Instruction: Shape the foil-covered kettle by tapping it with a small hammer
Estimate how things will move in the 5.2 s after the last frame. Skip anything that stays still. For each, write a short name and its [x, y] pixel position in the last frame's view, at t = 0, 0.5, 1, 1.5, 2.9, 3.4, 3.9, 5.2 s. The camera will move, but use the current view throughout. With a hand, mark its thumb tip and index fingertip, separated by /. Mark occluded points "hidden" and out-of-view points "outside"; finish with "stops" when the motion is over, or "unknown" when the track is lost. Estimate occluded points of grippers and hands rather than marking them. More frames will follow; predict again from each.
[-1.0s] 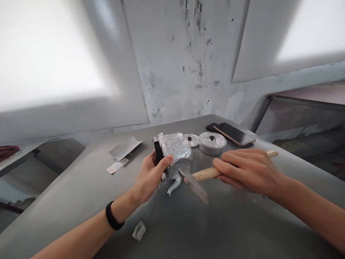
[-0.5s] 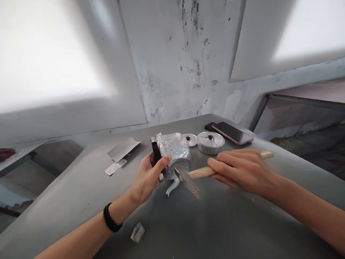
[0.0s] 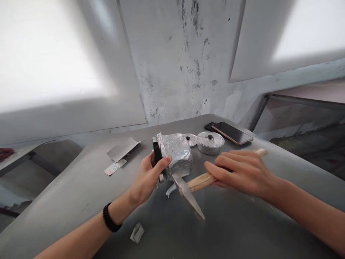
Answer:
foil-covered kettle: [174, 155] [175, 155] [177, 155] [168, 154] [158, 160] [161, 159] [152, 173] [161, 170]
small wooden-handled hammer: [215, 176] [216, 178] [215, 180] [217, 154] [213, 148] stops
left hand: [171, 155]/[170, 158] [172, 156]/[172, 158] [174, 157]/[173, 159] [168, 152]/[169, 152] [158, 151]/[161, 147] [166, 160]/[163, 156] [150, 165]/[155, 158] [164, 172]/[155, 170]
right hand: [209, 176]/[208, 168] [210, 176]/[208, 168] [207, 177]/[204, 169] [212, 157]/[210, 155] [213, 150]/[214, 163] stops

